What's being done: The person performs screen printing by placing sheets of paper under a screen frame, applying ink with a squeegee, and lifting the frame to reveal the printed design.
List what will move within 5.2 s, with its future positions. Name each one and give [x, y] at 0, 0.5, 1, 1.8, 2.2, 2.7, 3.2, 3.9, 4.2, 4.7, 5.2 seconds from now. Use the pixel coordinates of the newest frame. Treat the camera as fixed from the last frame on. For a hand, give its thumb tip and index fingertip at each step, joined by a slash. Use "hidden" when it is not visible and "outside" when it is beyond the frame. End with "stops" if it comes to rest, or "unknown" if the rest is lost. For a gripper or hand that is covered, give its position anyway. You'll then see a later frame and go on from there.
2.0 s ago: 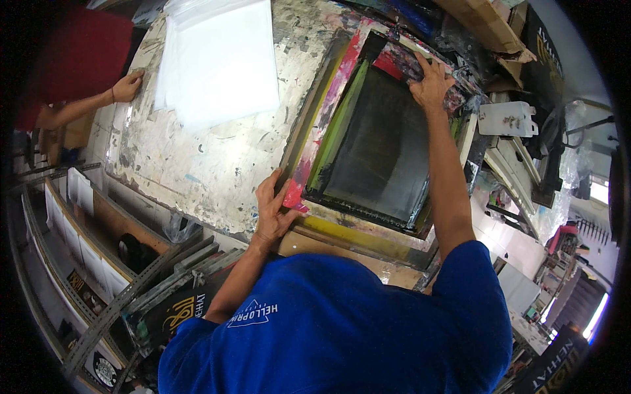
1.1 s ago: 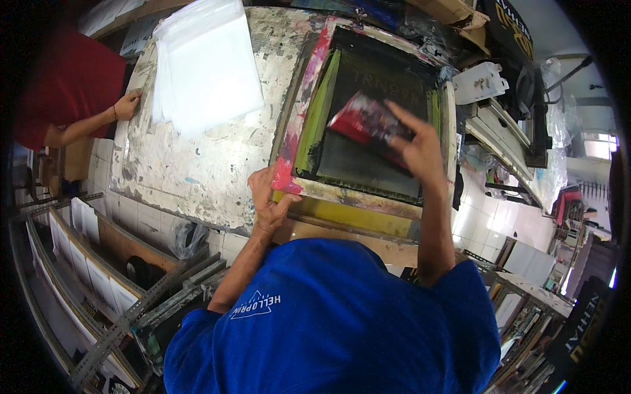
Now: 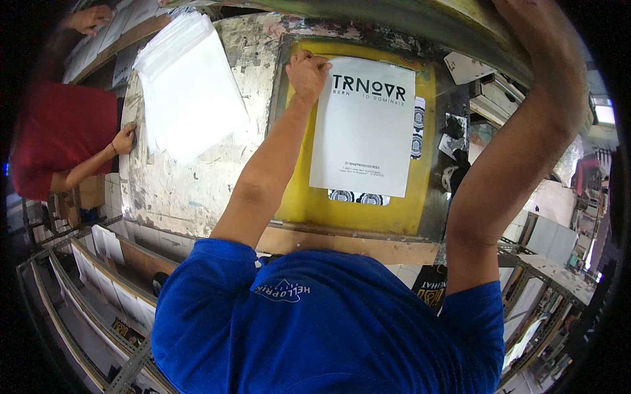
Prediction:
ink-stained screen printing frame: [444, 25] [413, 10] outside outside outside [412, 8] [410, 15] [360, 124] [360, 116] [353, 118] [347, 120]
red ink-stained squeegee: hidden hidden outside outside hidden hidden hidden [365, 173] [363, 182] [371, 102] [374, 38]
white sheet: [364, 126] [333, 113] [187, 139] [85, 146] [85, 146] hidden hidden hidden hidden hidden hidden
white sheet: [194, 93] [194, 93] [194, 93] [191, 94] [288, 118] [365, 120] [364, 126] hidden hidden hidden hidden
left hand: [329, 66]/[323, 58] [261, 75]/[259, 76] [146, 174]/[146, 176] [245, 109]/[242, 109] [315, 148]/[307, 124] [374, 161]/[379, 136] [375, 169]/[380, 144] [298, 204]/[267, 162] [299, 203]/[279, 175] [300, 209]/[280, 180] [300, 212]/[280, 182]

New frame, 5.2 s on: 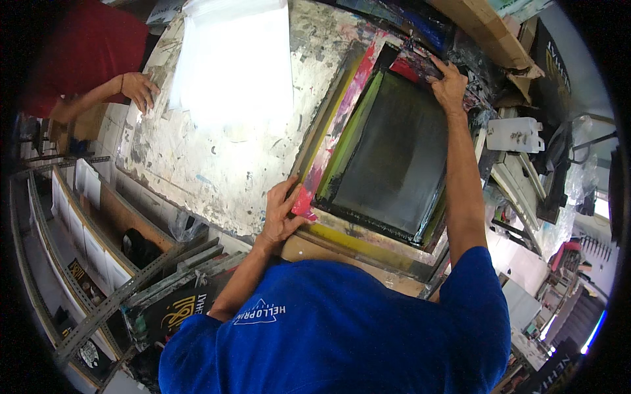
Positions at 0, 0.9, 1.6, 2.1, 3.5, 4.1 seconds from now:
ink-stained screen printing frame: [386, 148] [414, 156] [548, 121] [540, 108] [506, 80] [538, 113]
red ink-stained squeegee: [434, 79] [416, 195] hidden hidden [555, 53] hidden
white sheet: hidden hidden [395, 155] [399, 157] [121, 48] [121, 48]
white sheet: [239, 61] [239, 61] [239, 61] [239, 61] [233, 57] [375, 131]
left hand: [311, 220]/[302, 185] [322, 215]/[299, 174] [381, 80]/[379, 62] [370, 77]/[367, 76] [283, 92]/[278, 89] [371, 167]/[376, 143]
right hand: [427, 78]/[431, 54] [418, 206]/[426, 165] unknown

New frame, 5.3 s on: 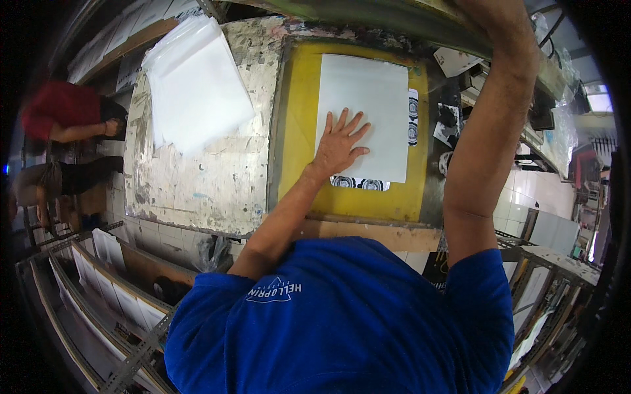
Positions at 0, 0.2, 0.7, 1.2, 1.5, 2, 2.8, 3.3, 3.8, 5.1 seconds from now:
ink-stained screen printing frame: [404, 14] [376, 21] [354, 108] [357, 108] [350, 110] [348, 110] [358, 96] [336, 41] [343, 24] [365, 2]
red ink-stained squeegee: hidden hidden [365, 159] [365, 121] [369, 67] [366, 41] [373, 142] [396, 2] outside outside
left hand: [368, 151]/[368, 124] [354, 137]/[323, 94] [305, 196]/[279, 163] [302, 197]/[283, 169] [305, 199]/[283, 172] [306, 200]/[283, 171] [288, 160]/[261, 135] [148, 343]/[35, 234] [144, 314]/[63, 220] [225, 85]/[210, 70]
right hand: outside outside [360, 161]/[352, 135] [362, 133]/[353, 99] [365, 76]/[355, 46] [363, 46]/[350, 30] [382, 166]/[368, 121] [404, 29]/outside outside outside

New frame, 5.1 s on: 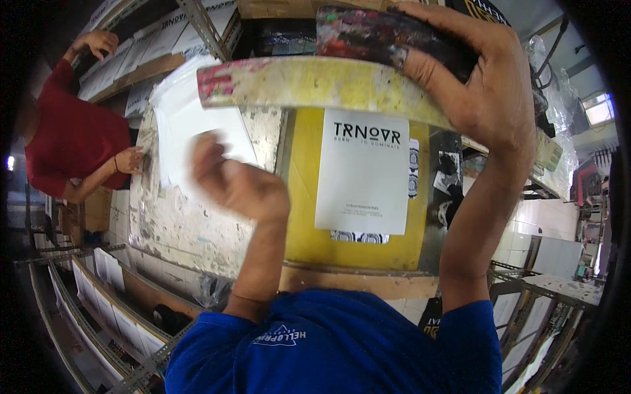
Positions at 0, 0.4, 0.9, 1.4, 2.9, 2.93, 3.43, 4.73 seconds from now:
ink-stained screen printing frame: [365, 87] [359, 79] [350, 62] [360, 68] [374, 69] [373, 70] [392, 75] [359, 165]
red ink-stained squeegee: [394, 39] [400, 38] [444, 36] [399, 18] [404, 25] [403, 26] [408, 26] [372, 211]
white sheet: [363, 169] [364, 174] [335, 150] [205, 162] [71, 128] [71, 128] [71, 128] hidden
white sheet: [202, 128] [202, 128] [202, 128] [202, 128] [265, 157] [273, 159] [363, 160] hidden
left hand: [228, 160]/[212, 143] [329, 102]/[322, 89] [266, 102]/[267, 101] [146, 186]/[145, 184] [298, 182]/[288, 169] [302, 185]/[294, 170] [371, 199]/[376, 177] [308, 247]/[273, 204]
right hand: [406, 64]/[412, 8] [399, 53]/[408, 5] [397, 31]/outside [421, 44]/[414, 5] [419, 43]/[416, 3] [419, 43]/[415, 3] [407, 47]/[401, 9] [371, 219]/[365, 189]

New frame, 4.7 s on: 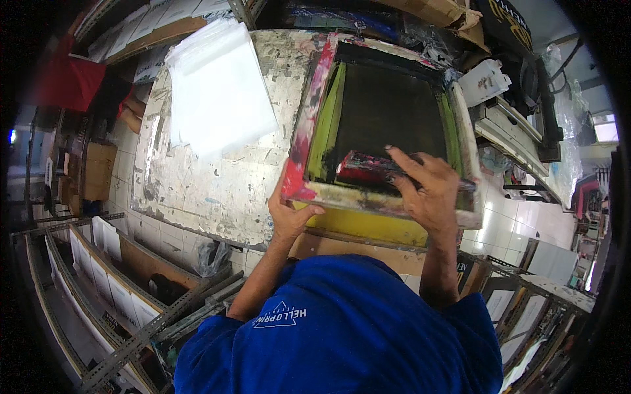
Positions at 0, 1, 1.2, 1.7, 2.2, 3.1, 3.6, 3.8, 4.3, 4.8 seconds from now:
ink-stained screen printing frame: [385, 128] [371, 132] [371, 131] [376, 133] [389, 115] [415, 13] [419, 10] [411, 13] [403, 21] [403, 18]
red ink-stained squeegee: [396, 172] [388, 72] [389, 58] [394, 91] [404, 128] hidden hidden outside outside outside
white sheet: hidden hidden hidden hidden [369, 189] [379, 142] [371, 137] [334, 121] [223, 138] [174, 140]
left hand: [325, 209]/[290, 164] [320, 220]/[298, 188] [320, 220]/[297, 187] [320, 218]/[296, 187] [313, 154]/[270, 125] [350, 84]/[347, 76] [317, 78]/[314, 78] [258, 96]/[258, 96] [164, 163]/[164, 162] [267, 119]/[258, 110]
right hand: [394, 181]/[391, 149] [388, 78]/[378, 51] [388, 61]/[379, 41] [399, 94]/[397, 66] [419, 159]/[405, 108] outside outside outside outside outside

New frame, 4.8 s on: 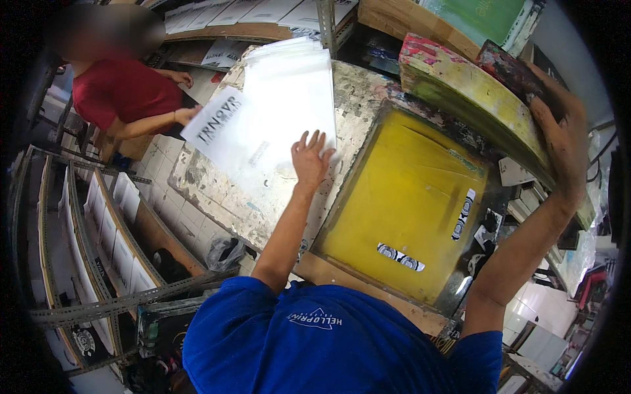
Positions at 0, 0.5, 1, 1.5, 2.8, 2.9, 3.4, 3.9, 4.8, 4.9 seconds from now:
ink-stained screen printing frame: [478, 103] [486, 102] [501, 113] [500, 116] [425, 189] [425, 188] [419, 190] [418, 190] [454, 181] [461, 166]
red ink-stained squeegee: [518, 77] [513, 77] [525, 89] hidden [407, 244] [412, 235] [445, 150] [453, 124] [474, 177] [493, 149]
white sheet: [291, 108] [319, 132] [412, 180] [422, 200] hidden hidden hidden hidden [428, 237] [428, 237]
left hand: [328, 149]/[322, 138] [351, 164]/[347, 157] [406, 216]/[415, 196] [413, 238]/[424, 218] [345, 247]/[339, 216] [344, 247]/[338, 219] [346, 255]/[337, 223] [347, 255]/[338, 222] [366, 171]/[333, 134] [368, 139]/[356, 118]
right hand: [535, 97]/[529, 68] [530, 97]/[525, 67] [527, 95]/[523, 67] [529, 96]/[520, 71] [400, 251]/[402, 221] [406, 243]/[408, 212] [441, 157]/[441, 127] [451, 126]/[448, 105] [477, 203]/[480, 153] [499, 170]/[502, 122]

